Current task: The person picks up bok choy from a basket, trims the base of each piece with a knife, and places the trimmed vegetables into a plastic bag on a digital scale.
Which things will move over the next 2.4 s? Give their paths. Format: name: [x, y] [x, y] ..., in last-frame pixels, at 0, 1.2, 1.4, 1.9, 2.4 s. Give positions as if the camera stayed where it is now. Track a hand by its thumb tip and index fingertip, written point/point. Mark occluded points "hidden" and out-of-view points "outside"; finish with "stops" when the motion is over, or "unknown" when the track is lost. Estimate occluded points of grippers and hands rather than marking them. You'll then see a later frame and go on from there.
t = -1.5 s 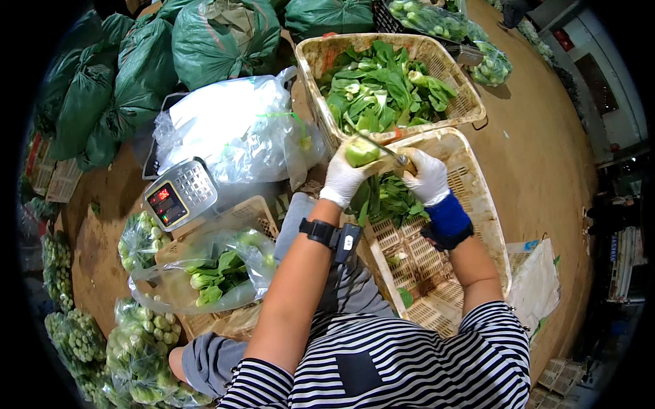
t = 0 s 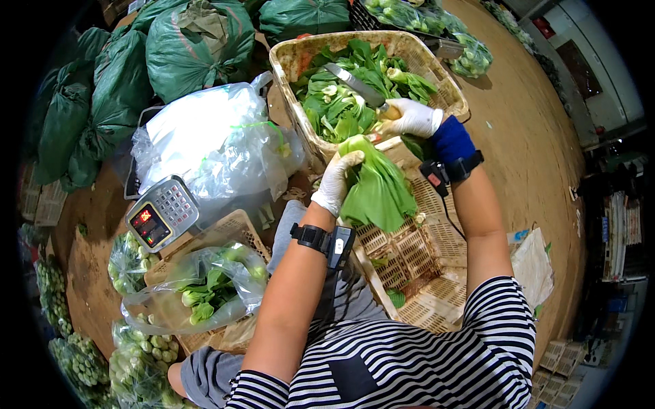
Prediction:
bok choy head: [375, 184] [368, 177] [372, 184] [345, 254] [220, 281]
knife: [362, 89] [409, 83] [391, 131] [399, 210] [367, 205]
left hand: [361, 156]/[368, 141] [339, 142]/[346, 131] [332, 146]/[357, 140] [357, 266]/[346, 233] [205, 284]/[204, 275]
right hand: [379, 126]/[379, 116] [393, 102]/[391, 104] [379, 162]/[379, 154] [358, 239]/[368, 228] [350, 235]/[357, 234]

